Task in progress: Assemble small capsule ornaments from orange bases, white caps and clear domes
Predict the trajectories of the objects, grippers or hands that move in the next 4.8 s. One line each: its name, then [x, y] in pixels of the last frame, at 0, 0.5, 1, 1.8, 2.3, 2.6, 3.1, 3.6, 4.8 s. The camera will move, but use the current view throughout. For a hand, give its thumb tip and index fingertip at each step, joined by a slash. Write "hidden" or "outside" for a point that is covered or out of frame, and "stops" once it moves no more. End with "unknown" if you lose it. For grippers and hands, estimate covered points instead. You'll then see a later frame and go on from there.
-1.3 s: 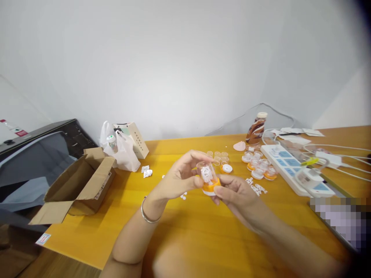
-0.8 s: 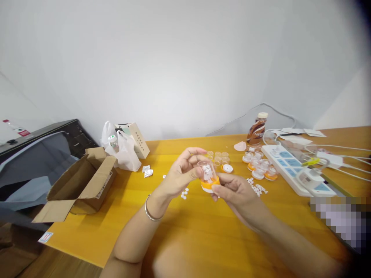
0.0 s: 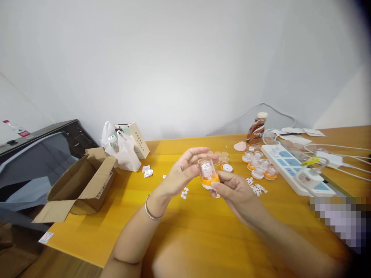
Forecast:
assembled capsule ornament with clear dome: [209, 174] [209, 173] [214, 174] [215, 173] [215, 176] [223, 180] [224, 179] [221, 180] [224, 182]
left hand: [204, 168]/[208, 153] [210, 171]/[211, 163] [212, 178]/[219, 160] [214, 173]/[219, 162] [215, 172]/[219, 168] [221, 178]/[227, 168] [222, 181]/[227, 173] [223, 181]/[226, 174] [225, 184]/[227, 177]
right hand: [211, 183]/[211, 187] [210, 180]/[207, 183] [218, 176]/[213, 186] [220, 172]/[212, 181] unknown

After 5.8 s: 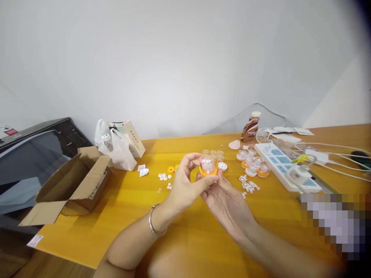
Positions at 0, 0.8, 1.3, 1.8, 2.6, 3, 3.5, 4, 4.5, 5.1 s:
assembled capsule ornament with clear dome: [208, 168] [210, 168] [215, 172] [212, 164] [234, 156] [233, 156] stops
left hand: [216, 177]/[205, 159] [213, 178]/[205, 158] [217, 178]/[213, 163] [210, 176]/[206, 152] [221, 272]/[232, 237] [220, 267]/[231, 237] [214, 261]/[232, 255] outside/[231, 256] [194, 209]/[200, 203] [161, 177]/[162, 178]
right hand: [215, 171]/[215, 169] [216, 177]/[207, 163] [224, 174]/[212, 177] [203, 168]/[203, 164] [234, 156]/[232, 152] [225, 154]/[224, 144] [212, 223]/[201, 214] [211, 222]/[201, 213] [212, 226]/[201, 212] unknown

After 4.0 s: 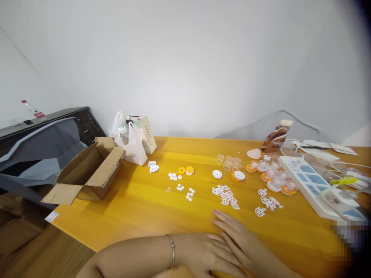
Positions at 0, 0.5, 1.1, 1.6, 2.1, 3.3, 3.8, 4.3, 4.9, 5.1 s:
small white disc: [170, 175] [170, 175] [170, 175] [214, 224] [215, 229] [215, 230] hidden hidden hidden hidden
round orange base: [190, 170] [190, 170] [190, 170] [190, 170] [190, 170] [211, 212] [215, 229] stops
left hand: outside/[245, 277] [207, 218]/[214, 212] [172, 176]/[172, 178] [213, 225]/[213, 223] [217, 230]/[215, 223] [211, 218]/[214, 201] [218, 239]/[219, 224] [220, 239]/[220, 222] [166, 190]/[165, 190] [168, 191]/[167, 191]

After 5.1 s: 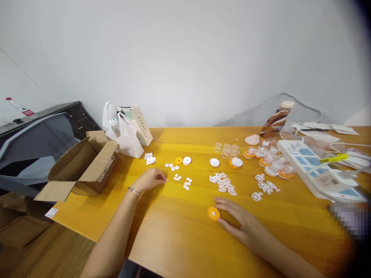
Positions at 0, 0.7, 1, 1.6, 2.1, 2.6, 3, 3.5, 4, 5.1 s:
tiny clear piece: [166, 180] [215, 211] [217, 211] [218, 213] [215, 213] [215, 212] [215, 212] [215, 211] hidden hidden
left hand: [165, 181]/[165, 182] [216, 208]/[213, 213] [217, 209]/[214, 214] [214, 216]/[218, 214] [214, 214]/[215, 212] [214, 213]/[215, 213] [215, 213]/[217, 213] [211, 217]/[217, 215] [210, 219]/[215, 216] [189, 190]/[190, 189]
right hand: [221, 220]/[214, 210] [219, 215]/[217, 215] [218, 213]/[218, 215] [219, 212]/[219, 217] [221, 217]/[219, 207] [219, 219]/[217, 213] [219, 219]/[215, 212] [220, 218]/[215, 213] [223, 218]/[214, 216] [218, 218]/[215, 206]

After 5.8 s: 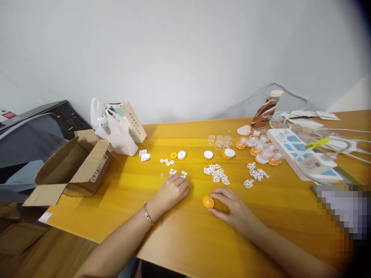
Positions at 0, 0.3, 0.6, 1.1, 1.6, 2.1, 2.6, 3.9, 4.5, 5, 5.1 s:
small white bead: [198, 193] [207, 199] [207, 200] [207, 203] [207, 203] [208, 201] [208, 201] [210, 201] [211, 193] stops
small white bead: [180, 180] [180, 180] [180, 180] [180, 180] [180, 180] [180, 180] [180, 180] [207, 204] [207, 198] stops
left hand: [188, 186]/[188, 188] [203, 202]/[205, 201] [204, 202]/[206, 200] [203, 205]/[206, 204] [202, 206]/[208, 205] [182, 181]/[182, 178] [180, 181]/[180, 184] [203, 211]/[209, 210] [206, 198]/[205, 192] [206, 199]/[207, 197] [206, 200]/[206, 197]
right hand: [212, 205]/[208, 199] [212, 206]/[207, 199] [211, 207]/[207, 200] [211, 207]/[206, 200] [211, 209]/[207, 201] [211, 210]/[207, 196] [212, 208]/[206, 199] [213, 208]/[206, 198] [213, 203]/[206, 190] stops

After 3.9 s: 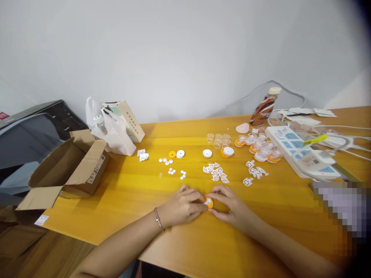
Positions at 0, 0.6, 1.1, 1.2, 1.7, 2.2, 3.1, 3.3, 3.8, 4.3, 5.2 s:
round orange base: [209, 203] [209, 196] [209, 197] [208, 197] [210, 195] [210, 196] [212, 193] [214, 192] [218, 192] [216, 158] [213, 165]
small white bead: [209, 201] [211, 193] [209, 193] [209, 193] [210, 192] [210, 193] [211, 190] [214, 189] [217, 189] [215, 154] hidden
small white bead: [206, 203] [207, 197] [206, 197] [205, 197] [209, 198] [208, 200] [212, 196] [215, 196] [219, 195] [216, 161] hidden
round white cap: [208, 153] [208, 153] [208, 153] [208, 153] [208, 153] [208, 153] [208, 153] [208, 153] [207, 149] [199, 148] [207, 165]
left hand: [203, 210]/[208, 209] [206, 198]/[205, 192] [206, 198]/[206, 196] [206, 199]/[206, 196] [208, 203]/[209, 201] [203, 197]/[208, 194] [202, 178]/[201, 174] [206, 162]/[208, 150] [208, 152]/[211, 143] [196, 153]/[203, 139] [208, 176]/[214, 153]
right hand: [213, 207]/[205, 198] [213, 202]/[205, 190] [209, 203]/[205, 190] [210, 203]/[205, 190] [212, 200]/[206, 188] [212, 203]/[205, 189] [214, 200]/[211, 187] [217, 199]/[214, 187] [221, 199]/[217, 186] [216, 164]/[214, 152] [212, 175]/[208, 159]

